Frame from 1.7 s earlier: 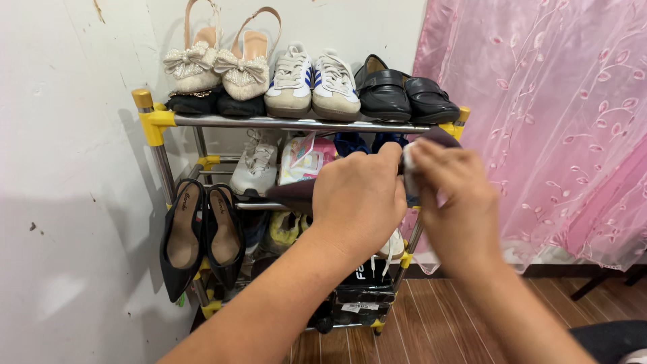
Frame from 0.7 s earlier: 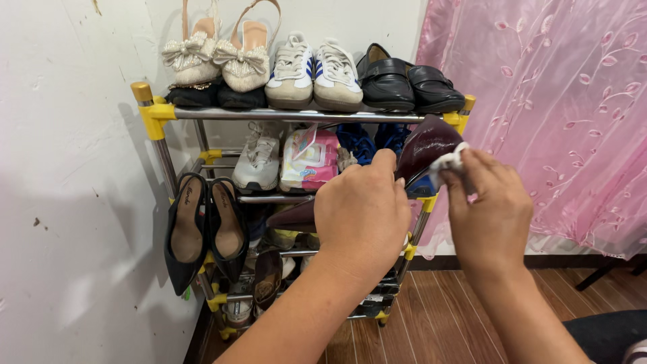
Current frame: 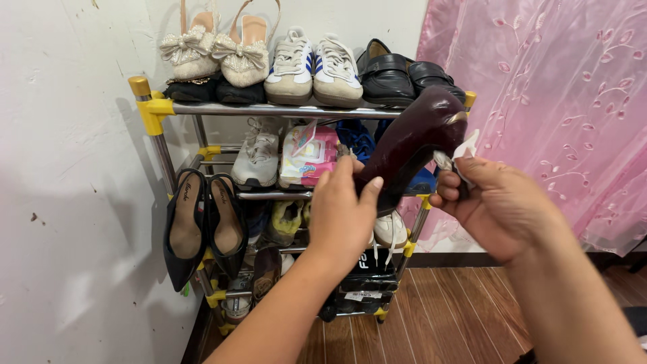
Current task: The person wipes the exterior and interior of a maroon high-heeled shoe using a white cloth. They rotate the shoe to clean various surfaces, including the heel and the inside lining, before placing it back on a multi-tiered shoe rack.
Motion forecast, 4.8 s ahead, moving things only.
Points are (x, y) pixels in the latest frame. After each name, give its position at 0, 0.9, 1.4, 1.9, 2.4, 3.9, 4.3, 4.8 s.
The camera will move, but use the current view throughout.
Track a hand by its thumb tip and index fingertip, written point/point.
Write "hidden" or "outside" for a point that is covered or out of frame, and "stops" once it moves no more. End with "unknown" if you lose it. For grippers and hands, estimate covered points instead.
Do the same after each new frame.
maroon high-heeled shoe: (402, 147) (429, 124) (436, 143) (428, 143) (432, 157) (426, 159) (423, 173) (412, 176)
white cloth wipe: (460, 154) (506, 139) (463, 141) (471, 143) (410, 170) (398, 173) (479, 162) (443, 175)
left hand: (378, 181)/(360, 169) (401, 104)/(384, 104) (431, 119)/(409, 127) (402, 112)/(393, 143) (401, 137)/(394, 163) (376, 129)/(378, 151) (376, 136)/(374, 159) (366, 140)/(373, 159)
right hand: (460, 156)/(454, 167) (505, 144)/(500, 145) (459, 152)/(461, 135) (472, 143)/(473, 135) (409, 183)/(410, 170) (411, 186)/(406, 162) (486, 166)/(485, 150) (457, 177)/(453, 162)

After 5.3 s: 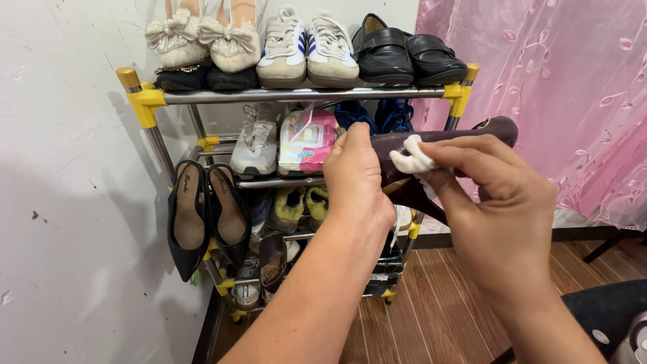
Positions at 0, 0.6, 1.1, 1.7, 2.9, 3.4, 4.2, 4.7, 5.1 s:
maroon high-heeled shoe: (430, 141) (414, 182) (421, 190) (429, 145) (381, 193) (394, 189) (390, 199) (392, 165) (405, 174)
white cloth wipe: (412, 159) (407, 151) (412, 156) (409, 157) (388, 172) (456, 167) (425, 185) (402, 179) (457, 171)
left hand: (360, 123)/(371, 130) (363, 105)/(398, 160) (365, 111)/(399, 169) (352, 105)/(388, 165) (311, 134)/(352, 158) (306, 145)/(346, 155) (319, 144)/(355, 164) (377, 141)/(382, 154) (389, 130)/(380, 137)
right hand: (433, 171)/(428, 147) (428, 177)/(418, 149) (430, 179)/(427, 155) (431, 180)/(429, 157) (409, 189)/(402, 168) (468, 172)/(467, 156) (430, 188)/(429, 171) (411, 196)/(416, 164) (464, 178)/(453, 165)

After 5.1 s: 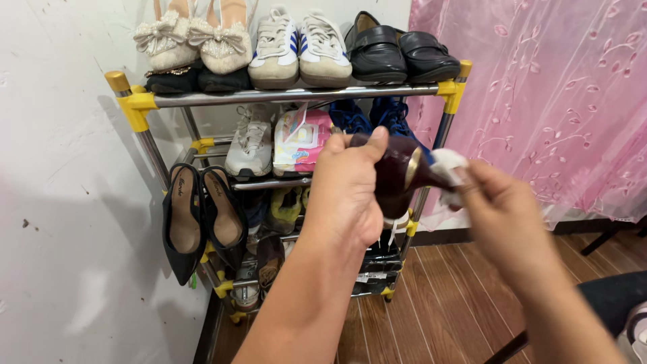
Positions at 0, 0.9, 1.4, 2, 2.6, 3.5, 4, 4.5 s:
maroon high-heeled shoe: (397, 174) (389, 178) (400, 191) (412, 188) (404, 175) (436, 225) (450, 224) (460, 212)
white cloth wipe: (449, 170) (477, 147) (417, 159) (435, 158) (498, 172) (450, 178) (474, 176) (472, 173)
left hand: (380, 130)/(371, 137) (363, 133)/(353, 146) (375, 135)/(368, 148) (383, 141)/(376, 158) (345, 138)/(363, 143) (415, 172)/(402, 165) (439, 164)/(417, 178) (452, 164)/(432, 171)
right hand: (457, 176)/(445, 164) (484, 148)/(468, 146) (432, 170)/(436, 155) (443, 160)/(442, 150) (514, 168)/(497, 162) (458, 166)/(447, 153) (484, 163)/(478, 154) (481, 148)/(465, 145)

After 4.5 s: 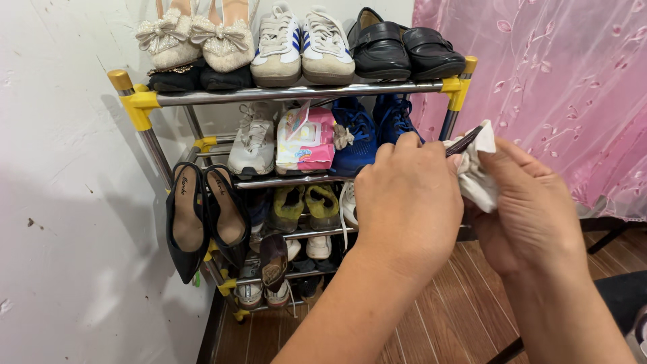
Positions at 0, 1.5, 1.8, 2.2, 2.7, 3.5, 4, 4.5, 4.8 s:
maroon high-heeled shoe: (465, 210) (485, 206) (458, 146) (452, 140) (472, 223) (458, 184) (450, 161) (468, 201) (480, 227)
white cloth wipe: (477, 170) (493, 151) (475, 134) (465, 138) (459, 151) (455, 157) (458, 154) (447, 153) (478, 152)
left hand: (456, 161)/(437, 168) (462, 154)/(447, 168) (460, 157)/(444, 174) (450, 158)/(436, 170) (439, 176)/(429, 181) (439, 195)/(429, 194) (442, 195)/(430, 192) (443, 186)/(432, 188) (441, 185)/(432, 188)
right hand: (487, 144)/(470, 142) (503, 135)/(511, 125) (480, 145)/(488, 136) (475, 139)/(481, 131) (468, 143)/(472, 130) (463, 153)/(467, 141) (467, 152)/(470, 142) (458, 157)/(461, 146) (496, 133)/(498, 124)

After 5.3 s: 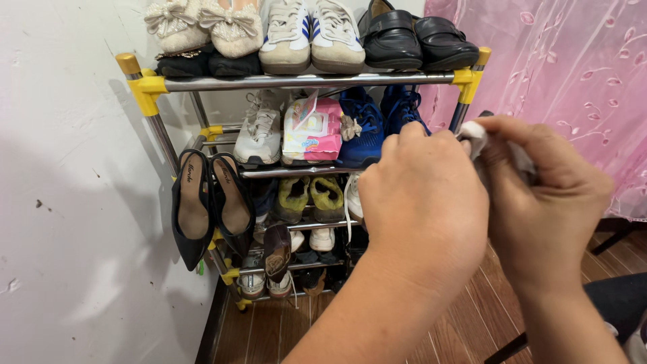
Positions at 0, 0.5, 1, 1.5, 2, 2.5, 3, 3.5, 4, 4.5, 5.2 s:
maroon high-heeled shoe: (483, 174) (494, 196) (489, 199) (469, 197) (492, 208) (466, 150) (388, 118) (371, 136) (356, 150) (381, 198) (370, 238)
white cloth wipe: (473, 136) (490, 132) (495, 128) (505, 144) (481, 121) (483, 128) (498, 107) (469, 139) (430, 163) (388, 183) (378, 165)
left hand: (465, 150)/(447, 165) (469, 152)/(454, 166) (460, 142)/(443, 165) (450, 122)/(445, 148) (475, 146)/(479, 161) (487, 145)/(477, 161) (495, 174)/(471, 139) (470, 203)/(449, 178) (437, 207)/(424, 186) (394, 196)/(389, 193) (373, 191)/(374, 195)
right hand: (488, 136)/(485, 124) (504, 119)/(502, 111) (516, 108)/(512, 98) (519, 137)/(516, 109) (495, 119)/(499, 104) (497, 133)/(495, 118) (517, 121)/(516, 109) (487, 140)/(488, 124) (452, 172)/(444, 153) (412, 187)/(398, 168) (395, 167)/(382, 151)

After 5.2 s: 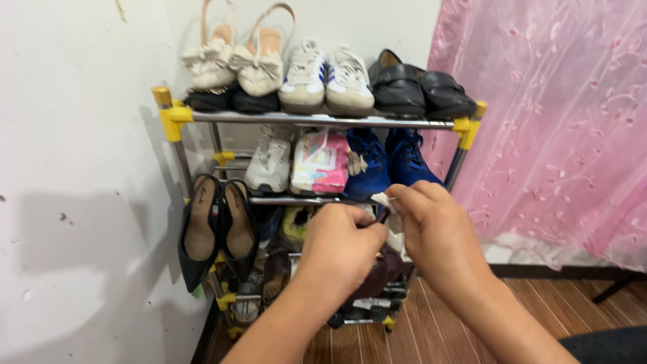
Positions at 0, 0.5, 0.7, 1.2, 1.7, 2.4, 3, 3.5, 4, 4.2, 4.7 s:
maroon high-heeled shoe: (376, 273) (370, 262) (369, 259) (382, 260) (389, 265) (396, 267) (383, 268) (387, 261) (421, 240) (427, 236) (426, 230)
white cloth wipe: (386, 205) (372, 192) (366, 202) (379, 194) (377, 209) (393, 201) (377, 217) (386, 213) (485, 187) (455, 192) (509, 181)
left hand: (381, 228)/(381, 232) (373, 218)/(369, 223) (374, 216)/(370, 221) (378, 223)/(376, 229) (385, 225)/(385, 233) (396, 231)/(392, 243) (346, 168)/(378, 235) (357, 167)/(381, 226) (422, 214)/(411, 214) (432, 219)/(420, 209) (428, 221)/(417, 212)
right hand: (402, 208)/(390, 193) (391, 197)/(381, 181) (388, 206)/(376, 188) (395, 195)/(387, 181) (399, 213)/(391, 199) (411, 203)/(405, 190) (399, 229)/(389, 212) (413, 215)/(395, 194) (502, 176)/(494, 157) (477, 182)/(463, 165) (522, 158)/(519, 148)

